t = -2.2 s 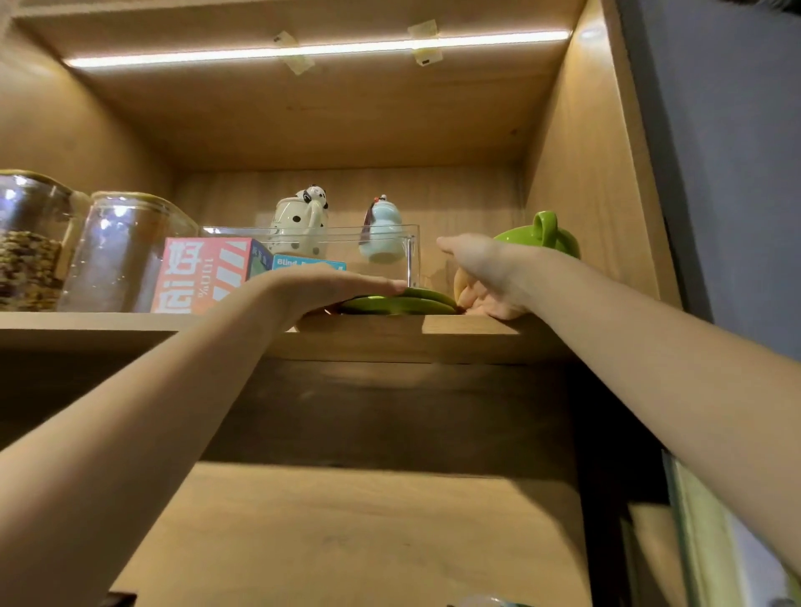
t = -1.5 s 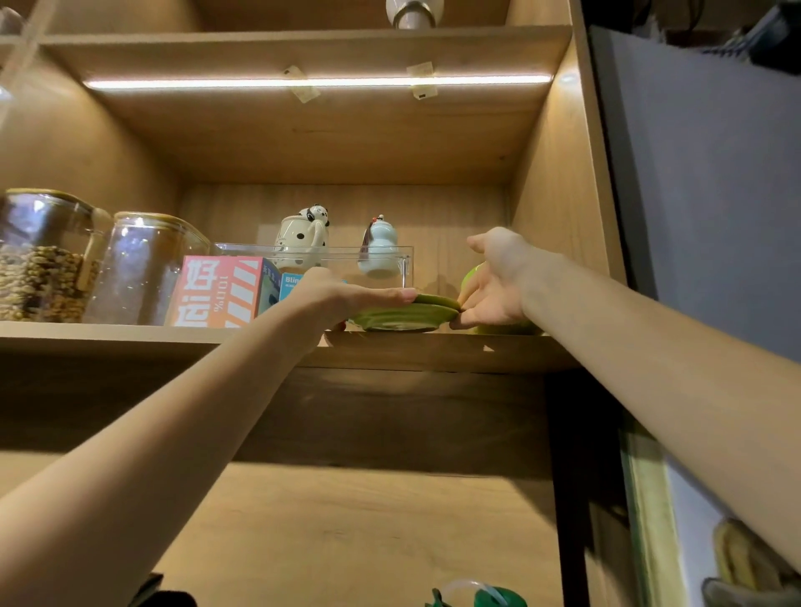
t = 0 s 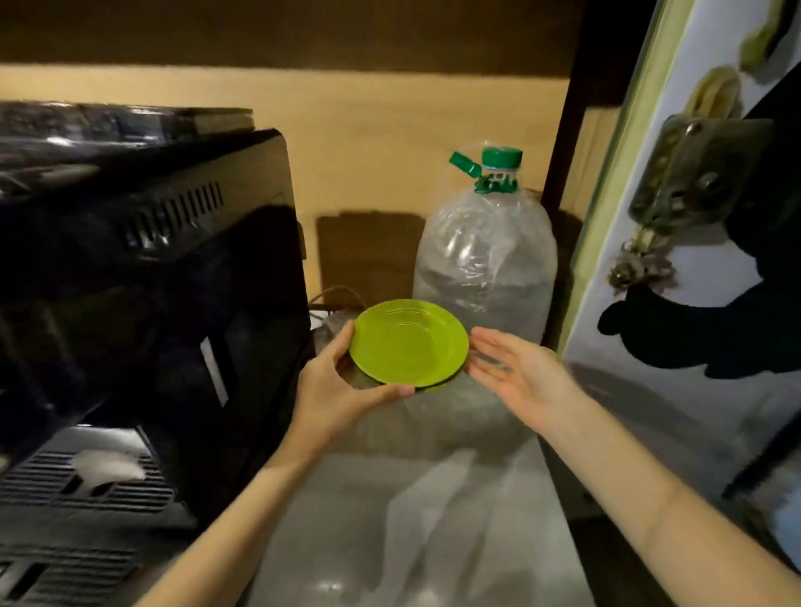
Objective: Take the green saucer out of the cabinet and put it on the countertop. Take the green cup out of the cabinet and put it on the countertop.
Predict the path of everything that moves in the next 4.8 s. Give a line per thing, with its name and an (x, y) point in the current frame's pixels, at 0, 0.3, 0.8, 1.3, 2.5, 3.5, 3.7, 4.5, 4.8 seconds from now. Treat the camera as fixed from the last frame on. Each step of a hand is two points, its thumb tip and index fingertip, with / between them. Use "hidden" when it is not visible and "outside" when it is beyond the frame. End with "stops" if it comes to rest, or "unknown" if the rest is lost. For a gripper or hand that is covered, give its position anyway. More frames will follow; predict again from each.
green saucer: (408, 342) (391, 439) (370, 492) (372, 489) (381, 489) stops
green saucer: (411, 382) (392, 484) (375, 534) (366, 531) (375, 536) stops
left hand: (426, 400)/(355, 320) (401, 499)/(345, 414) (381, 545)/(336, 468) (383, 540)/(338, 469) (497, 237)/(484, 263) outside outside outside outside
right hand: (482, 337)/(465, 332) (456, 429)/(440, 425) (417, 482)/(411, 483) (416, 480)/(409, 480) (492, 257)/(486, 262) outside outside outside outside

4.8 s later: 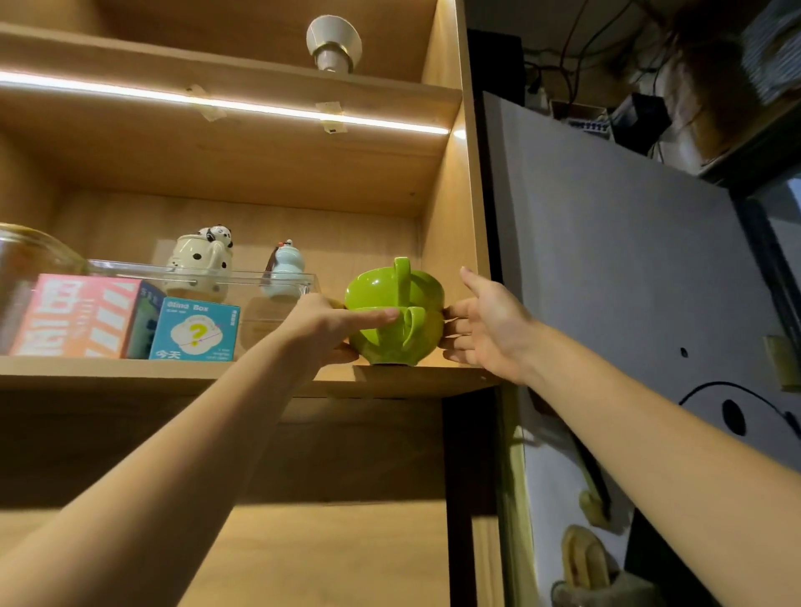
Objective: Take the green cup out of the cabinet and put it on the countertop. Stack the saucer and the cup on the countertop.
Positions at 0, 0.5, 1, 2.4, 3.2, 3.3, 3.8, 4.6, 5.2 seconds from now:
green cup: (394, 290) (375, 387) outside hidden hidden hidden hidden hidden hidden
green cup: (394, 337) (372, 466) outside hidden hidden hidden hidden hidden hidden
left hand: (402, 313)/(378, 327) (382, 451)/(359, 400) outside unknown
right hand: (458, 271)/(443, 311) (481, 368)/(422, 403) outside unknown

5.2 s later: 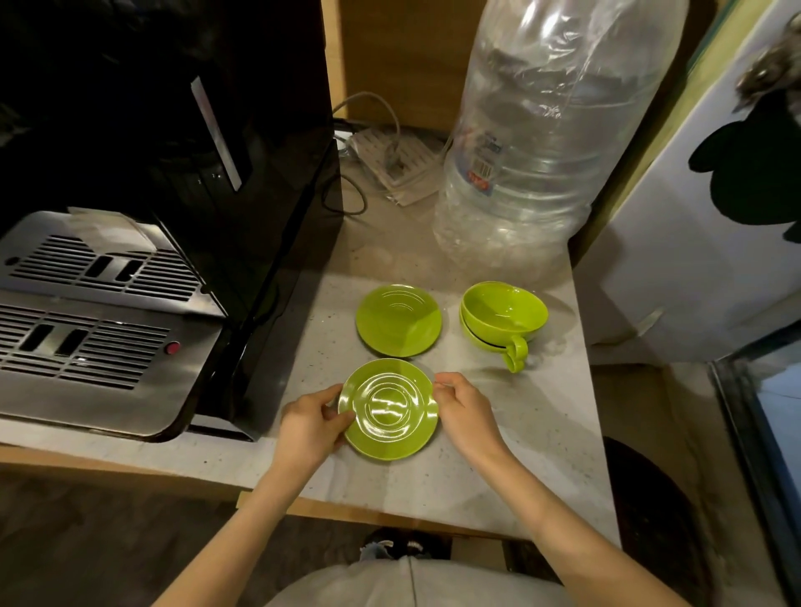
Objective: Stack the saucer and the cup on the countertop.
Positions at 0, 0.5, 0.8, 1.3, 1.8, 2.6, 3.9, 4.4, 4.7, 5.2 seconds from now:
green cup: (503, 313) (503, 313) (503, 313) (505, 310) (484, 274) (400, 301) stops
green cup: (496, 343) (496, 343) (496, 343) (496, 343) (496, 343) (496, 343) (503, 314) (482, 289) (406, 334) (385, 400)
left hand: (355, 409)/(351, 383) (355, 404)/(348, 385) (420, 336)/(409, 328) (486, 311)/(485, 309) (461, 284)/(453, 263) (381, 319)/(358, 292) (479, 328)/(471, 312) (450, 303)/(441, 287) (376, 358)/(361, 328) (359, 426)/(345, 396)
right hand: (440, 383)/(433, 371) (438, 383)/(432, 371) (491, 331)/(478, 337) (532, 312)/(536, 319) (514, 286)/(521, 282) (431, 309)/(433, 302) (524, 330)/(519, 312) (510, 306)/(503, 286) (435, 344)/(436, 321) (419, 408)/(412, 375)

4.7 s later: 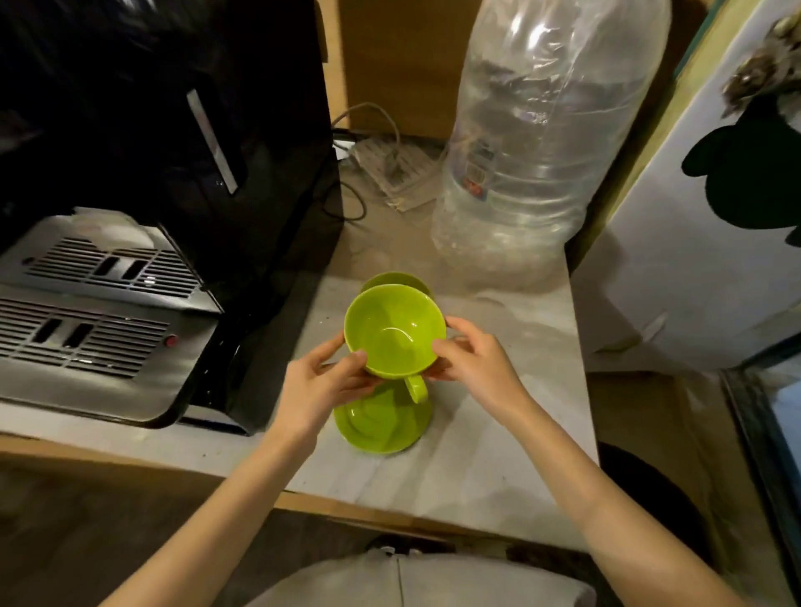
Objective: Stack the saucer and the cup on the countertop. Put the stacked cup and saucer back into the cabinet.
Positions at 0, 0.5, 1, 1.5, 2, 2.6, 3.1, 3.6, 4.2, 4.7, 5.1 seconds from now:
green saucer: (382, 414) (382, 414) (382, 414) (383, 432) (386, 445) (446, 364) outside hidden hidden hidden hidden
green cup: (394, 330) (374, 396) (379, 393) (380, 392) (385, 405) (459, 314) outside hidden hidden hidden hidden
left hand: (367, 353)/(354, 327) (351, 421)/(340, 393) (354, 417)/(341, 388) (332, 410)/(337, 416) (350, 438)/(346, 433) (409, 350)/(409, 345) outside unknown
right hand: (426, 342)/(429, 321) (411, 406)/(406, 374) (412, 402)/(418, 373) (431, 387)/(425, 402) (426, 416)/(431, 416) (507, 338)/(512, 337) outside unknown

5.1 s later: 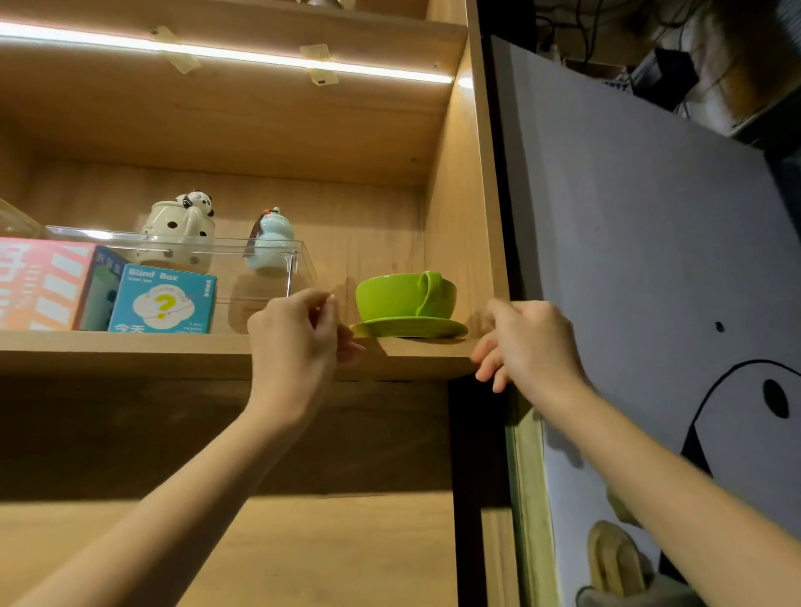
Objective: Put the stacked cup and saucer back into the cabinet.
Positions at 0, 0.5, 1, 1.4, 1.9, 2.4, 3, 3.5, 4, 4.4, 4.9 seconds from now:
green saucer: hidden hidden hidden hidden hidden hidden hidden hidden hidden outside (271, 334)
green cup: hidden hidden hidden hidden hidden hidden hidden hidden hidden outside (274, 281)
left hand: (339, 299)/(352, 301) (371, 406)/(367, 332) (346, 391)/(376, 303) (326, 434)/(344, 377) outside unknown
right hand: (492, 300)/(476, 334) (450, 365)/(453, 306) (443, 365)/(454, 306) (447, 460)/(447, 377) outside unknown

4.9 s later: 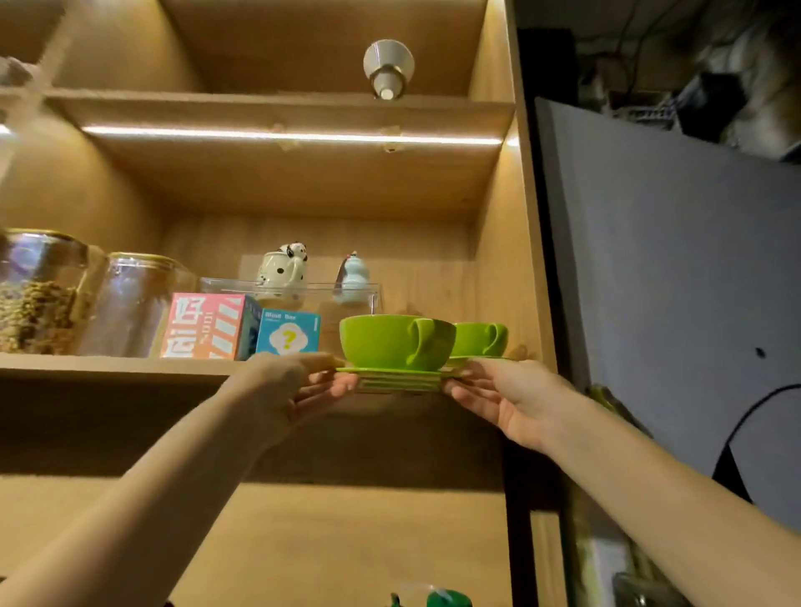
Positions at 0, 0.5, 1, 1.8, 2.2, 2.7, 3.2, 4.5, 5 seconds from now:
green saucer: (399, 377) (371, 347) (362, 356) (357, 360) (355, 358) (363, 358) stops
green cup: (397, 342) (373, 320) (362, 331) (357, 338) (359, 337) (361, 337) (359, 337) (368, 338) (368, 338)
left hand: (342, 362)/(347, 372) (334, 338)/(334, 344) (325, 348)/(321, 352) (344, 391)/(326, 336) (332, 378)/(322, 333) (361, 382)/(345, 328) (370, 394)/(354, 334) (448, 372)/(446, 344) (460, 393)/(453, 338)
right hand: (453, 366)/(447, 369) (423, 352)/(419, 346) (419, 340)/(416, 341) (368, 387)/(386, 339) (352, 399)/(356, 365) (372, 395)/(386, 369) (378, 404)/(395, 365) (485, 388)/(476, 338) (488, 391)/(487, 337)

